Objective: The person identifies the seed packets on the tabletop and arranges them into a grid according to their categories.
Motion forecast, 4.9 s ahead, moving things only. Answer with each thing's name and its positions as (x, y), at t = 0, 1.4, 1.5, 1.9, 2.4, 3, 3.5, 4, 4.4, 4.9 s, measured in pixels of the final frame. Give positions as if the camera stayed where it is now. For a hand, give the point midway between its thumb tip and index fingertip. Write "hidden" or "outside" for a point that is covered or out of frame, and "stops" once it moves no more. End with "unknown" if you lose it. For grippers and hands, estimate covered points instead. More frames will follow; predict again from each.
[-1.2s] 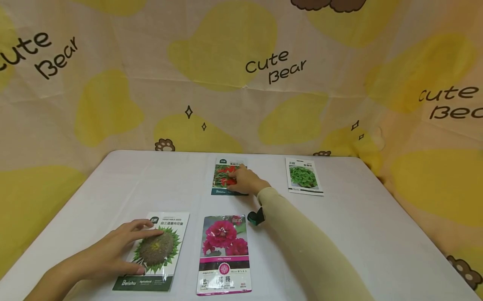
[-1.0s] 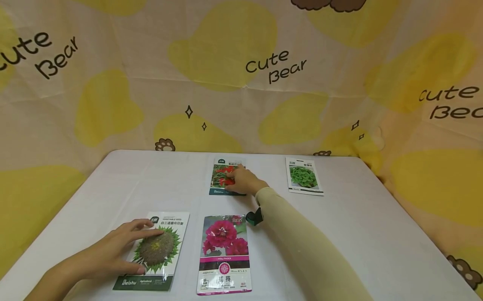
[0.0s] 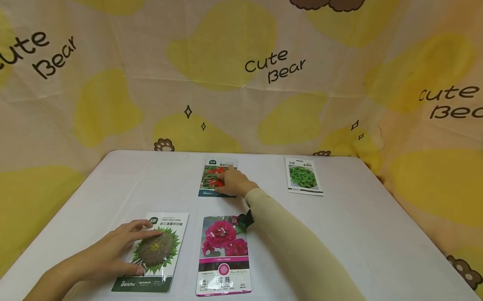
red chili pepper seed packet: (219, 177) (211, 178) (210, 178) (209, 178) (207, 179) (205, 179) (202, 178) (197, 178) (192, 178) (191, 178)
right hand: (212, 182) (204, 183) (204, 183) (203, 183) (200, 184) (199, 184) (196, 183) (191, 184) (187, 184) (184, 184)

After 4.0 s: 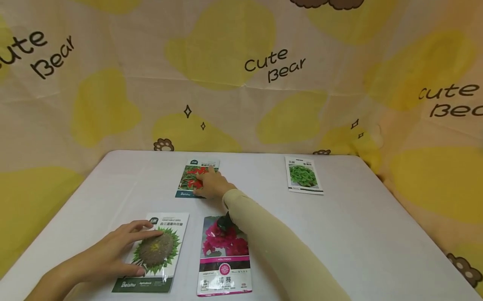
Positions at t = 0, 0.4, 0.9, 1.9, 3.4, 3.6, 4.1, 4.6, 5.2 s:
red chili pepper seed packet: (198, 178) (193, 178) (191, 178) (183, 178) stops
right hand: (191, 184) (187, 184) (184, 184) (176, 183) (175, 182) (178, 181) (191, 180) (206, 181) (226, 183)

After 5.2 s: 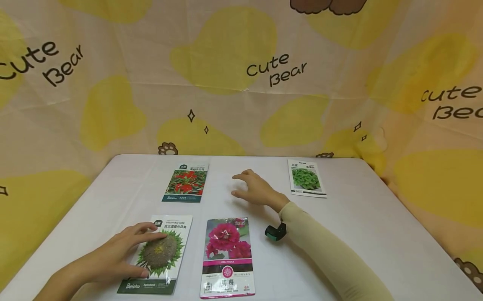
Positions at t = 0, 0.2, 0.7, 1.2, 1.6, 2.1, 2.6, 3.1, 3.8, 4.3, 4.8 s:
right hand: (229, 186) (234, 185) (250, 177) (266, 171) (278, 168) (294, 174) (300, 178) (300, 179) (300, 180) (298, 180) (292, 181)

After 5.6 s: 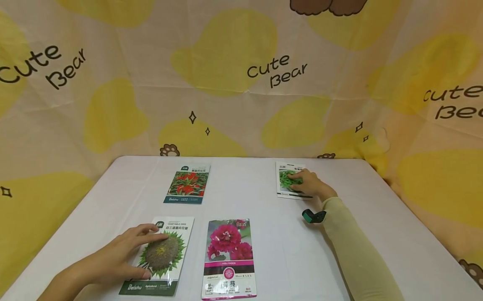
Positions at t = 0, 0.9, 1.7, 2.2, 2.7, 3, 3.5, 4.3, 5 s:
white seed packet with green leaves: (294, 180) (281, 181) (272, 181) (267, 180) (261, 180) (257, 181) (251, 182) (244, 182) (236, 184)
right hand: (287, 181) (273, 182) (265, 182) (259, 182) (253, 182) (249, 183) (243, 183) (236, 184) (229, 185)

